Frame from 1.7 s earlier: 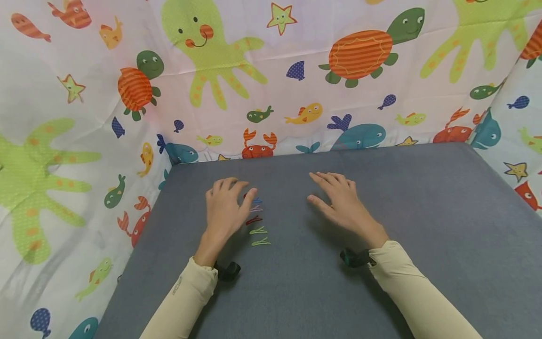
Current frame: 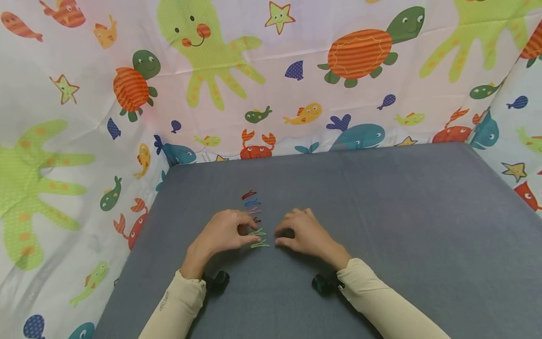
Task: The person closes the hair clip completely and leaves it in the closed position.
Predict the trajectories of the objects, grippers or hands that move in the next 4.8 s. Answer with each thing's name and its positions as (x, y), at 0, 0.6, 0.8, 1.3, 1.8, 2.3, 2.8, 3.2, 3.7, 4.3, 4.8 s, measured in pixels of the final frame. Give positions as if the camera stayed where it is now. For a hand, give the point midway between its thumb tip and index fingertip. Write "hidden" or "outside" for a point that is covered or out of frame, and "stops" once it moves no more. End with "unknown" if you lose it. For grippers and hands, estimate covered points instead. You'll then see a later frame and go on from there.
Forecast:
lime green snap hair clip: (260, 244) (260, 244) (260, 245) (260, 245) (262, 244) (271, 238) (278, 230) (285, 224) (289, 220) stops
left hand: (262, 235) (258, 246) (258, 247) (258, 248) (260, 247) (268, 242) (275, 232) (283, 227) (286, 224) (288, 221) (288, 219)
right hand: (277, 238) (271, 245) (269, 246) (268, 247) (270, 244) (281, 238) (288, 233) (293, 228) (297, 221) stops

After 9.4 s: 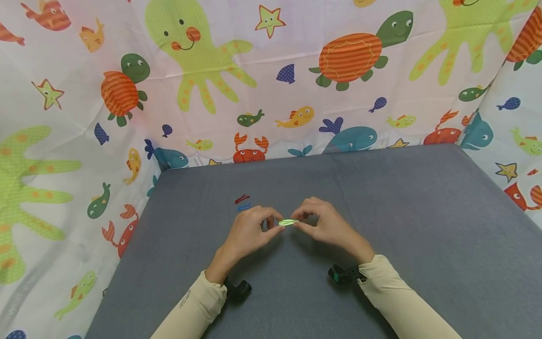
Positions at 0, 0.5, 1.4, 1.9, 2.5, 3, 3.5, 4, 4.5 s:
lime green snap hair clip: (288, 222) (288, 226) (289, 238) (291, 243) stops
left hand: (286, 224) (287, 228) (288, 240) (290, 245) stops
right hand: (295, 223) (295, 227) (296, 238) (298, 244) stops

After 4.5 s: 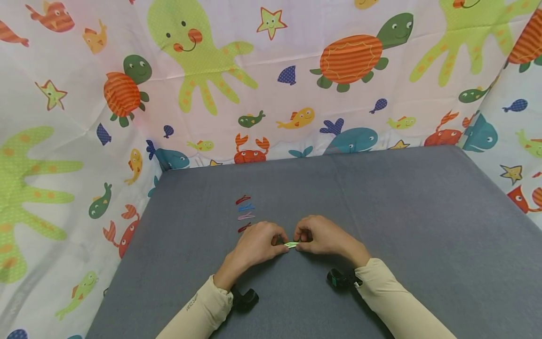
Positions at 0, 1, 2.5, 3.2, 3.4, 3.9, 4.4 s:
left hand: (291, 245) (267, 228) (247, 240) stops
right hand: (298, 244) (295, 244) (263, 238) stops

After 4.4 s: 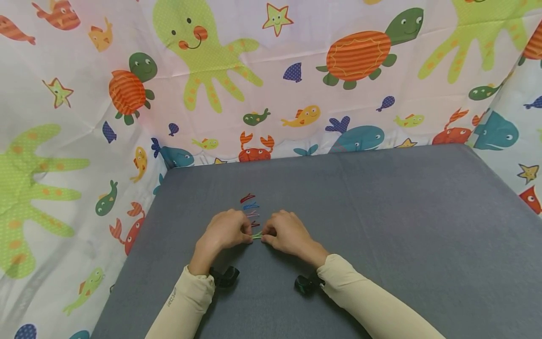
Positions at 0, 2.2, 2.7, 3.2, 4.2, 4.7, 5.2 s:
lime green snap hair clip: (257, 235) (288, 219) (289, 220) (289, 221) (289, 223) stops
left hand: (253, 240) (286, 222) (287, 222) (288, 222) (287, 224) stops
right hand: (264, 236) (294, 223) (296, 219) (294, 221) (295, 223) stops

